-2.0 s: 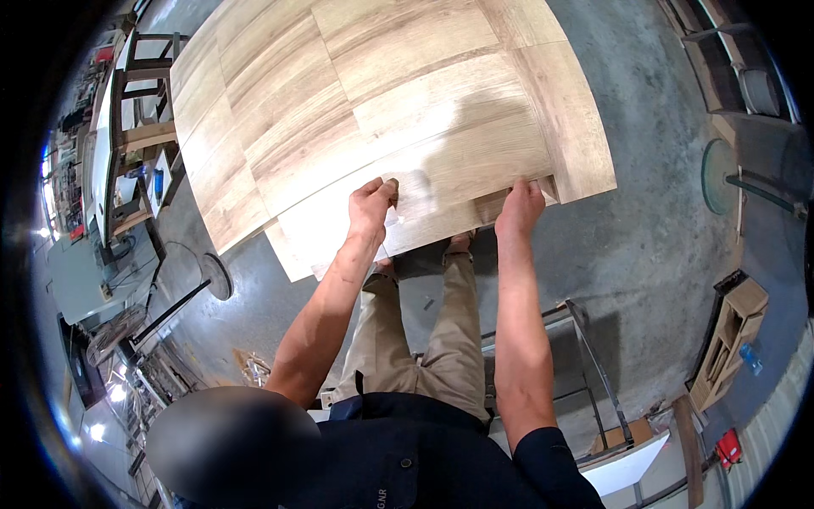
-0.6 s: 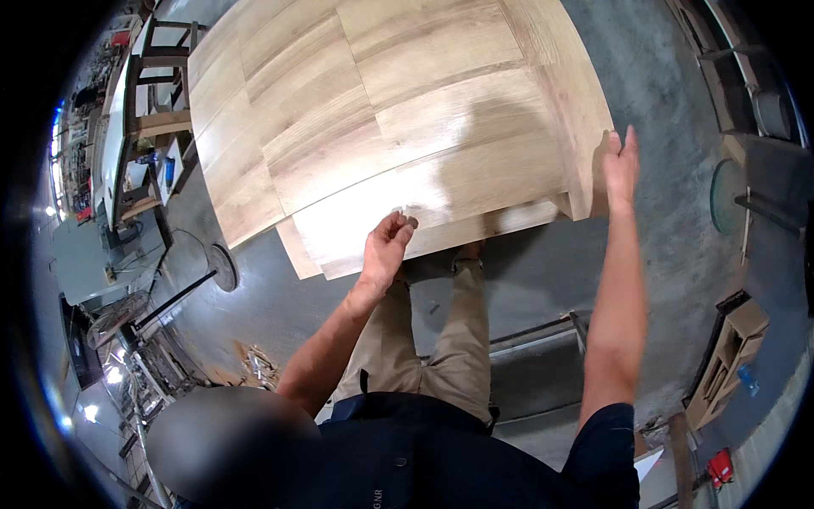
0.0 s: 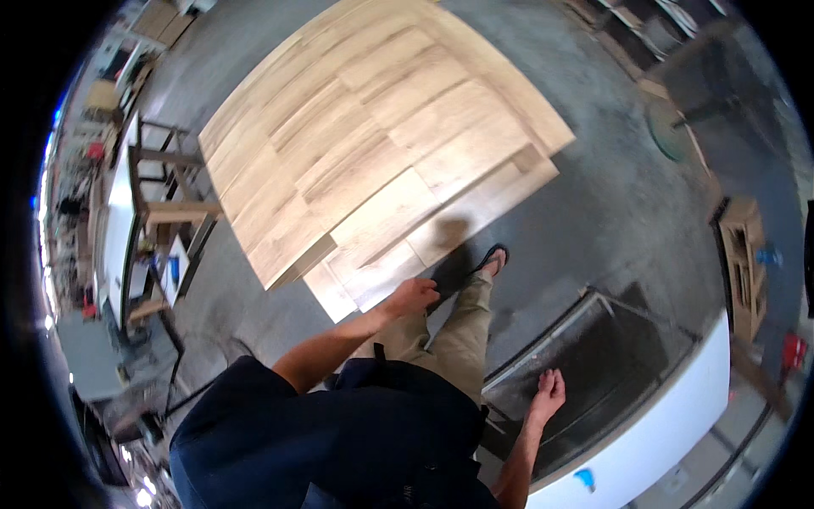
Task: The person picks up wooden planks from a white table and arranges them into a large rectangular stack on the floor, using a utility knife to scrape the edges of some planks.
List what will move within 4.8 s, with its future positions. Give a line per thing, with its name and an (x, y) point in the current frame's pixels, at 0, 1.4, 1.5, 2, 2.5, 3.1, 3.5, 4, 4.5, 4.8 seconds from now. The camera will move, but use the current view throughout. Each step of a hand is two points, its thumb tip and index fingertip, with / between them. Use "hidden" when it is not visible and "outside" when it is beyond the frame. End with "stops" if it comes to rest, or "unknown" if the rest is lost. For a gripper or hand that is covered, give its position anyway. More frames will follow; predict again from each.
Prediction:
left hand: (437, 296)/(435, 291) (541, 501)/(555, 500) (546, 501)/(563, 504) (561, 483)/(571, 493) (555, 475)/(567, 487) outside (550, 491)/(569, 490) (545, 492)/(563, 497) (547, 490)/(565, 500) (540, 486)/(562, 495)
right hand: (550, 375)/(552, 369) outside outside outside outside (513, 507)/(518, 503) outside outside stops

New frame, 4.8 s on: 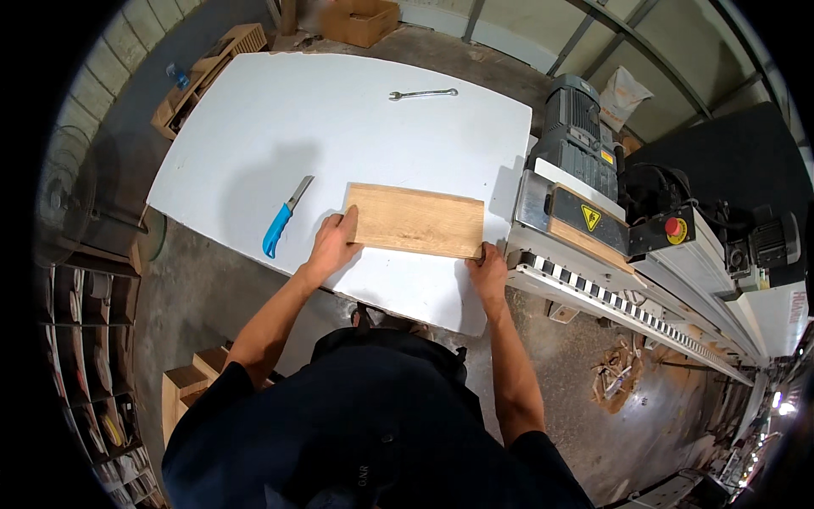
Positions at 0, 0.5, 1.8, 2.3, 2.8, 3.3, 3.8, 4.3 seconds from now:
short wooden plank: (585, 238) (542, 203) (376, 214) (375, 218) (368, 220) (350, 223) (349, 225) (398, 224)
left hand: (358, 247)/(354, 206) (380, 244)/(368, 211) (360, 248)/(350, 211) (354, 225)/(337, 208) (355, 224)/(348, 211) (358, 224)/(347, 206) (354, 233)/(347, 223) (350, 235)/(340, 219)
right hand: (471, 260)/(480, 248) (528, 212)/(512, 214) (474, 260)/(484, 247) (481, 243)/(483, 242) (481, 243)/(480, 243) (484, 241)/(481, 244) (483, 242)/(479, 243) (516, 221)/(503, 226)

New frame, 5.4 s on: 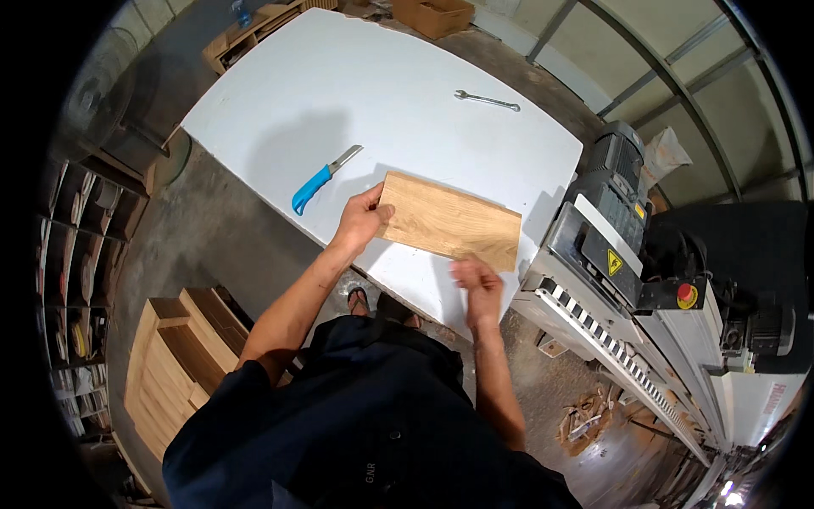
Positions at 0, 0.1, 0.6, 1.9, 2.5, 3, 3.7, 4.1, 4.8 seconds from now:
short wooden plank: hidden hidden hidden hidden hidden hidden (599, 270) (581, 241) (444, 216)
left hand: (392, 209)/(392, 186) (383, 204)/(378, 186) (386, 208)/(388, 214) (408, 201)/(401, 203) (408, 202)/(401, 203) (397, 213)/(398, 208) (387, 209)/(391, 210) (391, 207)/(394, 207) (400, 211)/(392, 202)
right hand: (465, 262)/(460, 258) (503, 262)/(510, 256) (505, 244)/(501, 246) (520, 236)/(516, 243) (524, 243)/(521, 250) (547, 234)/(532, 239) (572, 244)/(547, 238) (565, 237)/(553, 233) (450, 243)/(444, 243)

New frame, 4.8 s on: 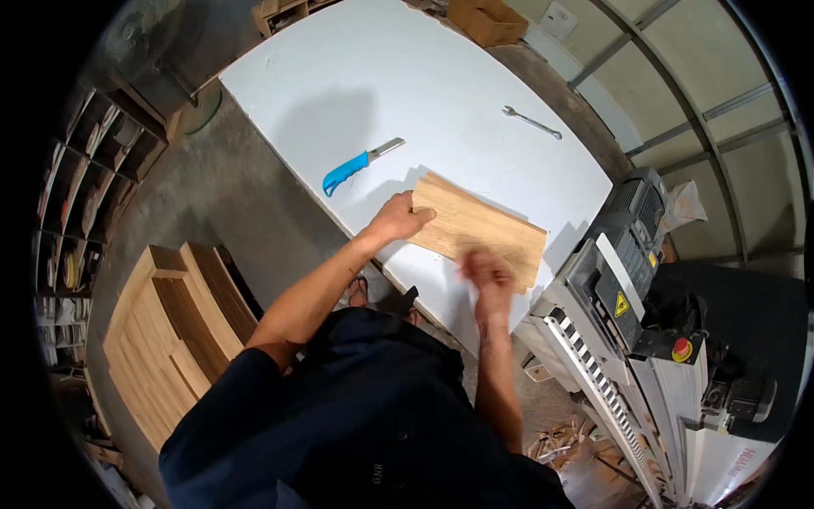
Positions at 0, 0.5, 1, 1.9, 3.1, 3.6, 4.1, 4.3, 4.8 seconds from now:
bundle of short wooden planks: (477, 233) (475, 234) (481, 225) (482, 219) (481, 225) (479, 225) (445, 236) (358, 259) (211, 320)
left hand: (434, 213)/(426, 202) (437, 205)/(428, 199) (416, 217)/(416, 172) (419, 217)/(417, 168) (422, 226)/(414, 179) (414, 225)/(413, 179) (359, 223)/(356, 188) (288, 258)/(289, 238) (221, 343)/(222, 333)
right hand: (478, 257)/(471, 255) (531, 249)/(525, 259) (519, 277)/(554, 253) (515, 276)/(534, 259) (519, 279)/(523, 269) (517, 277)/(521, 273) (505, 254)/(504, 243) (446, 235)/(441, 222) (253, 241)/(259, 240)

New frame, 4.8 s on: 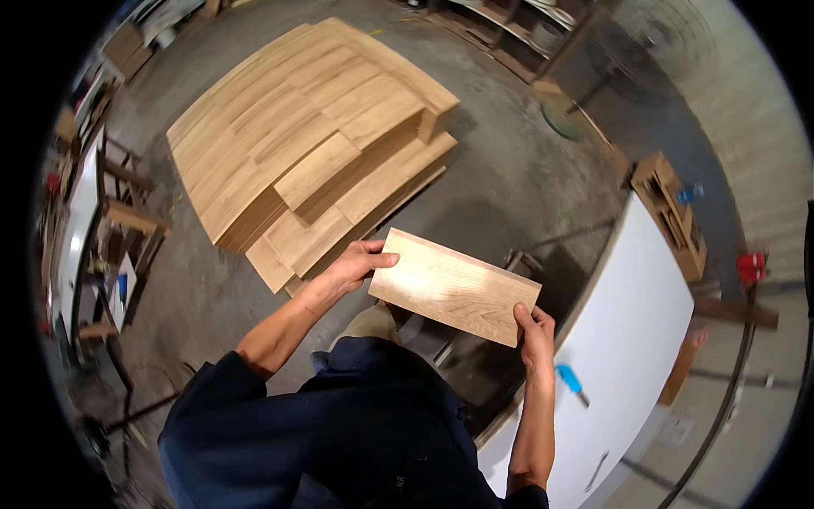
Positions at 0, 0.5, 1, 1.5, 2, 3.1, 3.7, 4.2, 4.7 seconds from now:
bundle of short wooden planks: (454, 288) (422, 201) (398, 176) (401, 175) (403, 173) (404, 162) stops
left hand: (396, 258)/(402, 250) (373, 212)/(372, 210) (366, 194)/(362, 202) (369, 195)/(366, 200) (369, 196)/(367, 198) (434, 117)/(431, 123) (440, 123)/(437, 127) (446, 128)/(439, 138) (447, 126)/(436, 134)
right hand: (518, 306)/(514, 303) (467, 185)/(464, 190) (422, 157)/(424, 163) (420, 158)/(421, 159) (433, 161)/(435, 161) (452, 102)/(452, 109) (459, 110)/(457, 113) stops

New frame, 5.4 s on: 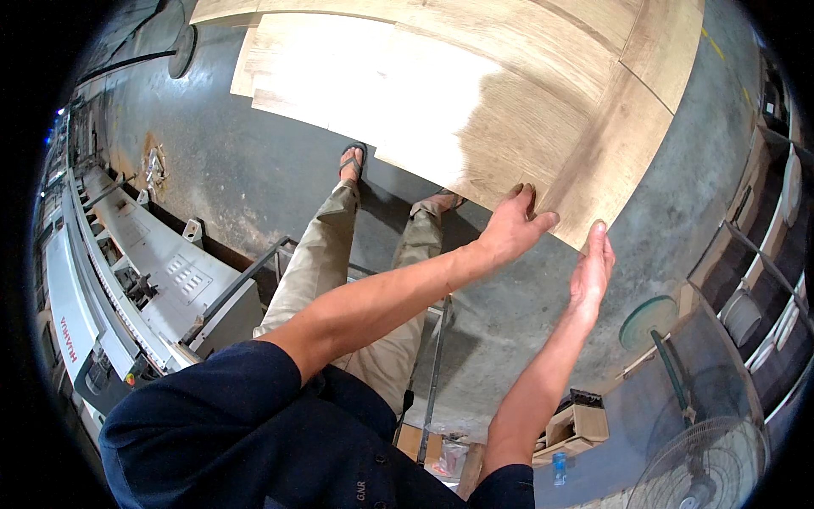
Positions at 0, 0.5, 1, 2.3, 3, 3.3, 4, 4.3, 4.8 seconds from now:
stack of wooden planks: (608, 159) (601, 164) (605, 170) (603, 169) (602, 180) (602, 180) (602, 180) (602, 180) hidden
left hand: (552, 216)/(530, 187) (545, 229)/(530, 218) (560, 229)/(533, 198) (552, 224)/(529, 191) (463, 236)/(465, 218) (341, 211)/(349, 197) (317, 269)/(319, 262) (278, 392)/(292, 386) (236, 407)/(245, 412)
right hand: (604, 225)/(591, 221) (595, 233)/(582, 230) (607, 227)/(589, 223) (612, 194)/(600, 197) (587, 283)/(582, 271) (418, 359)/(420, 350) (269, 399)/(280, 391) (225, 398)/(234, 395) (197, 379)/(204, 375)

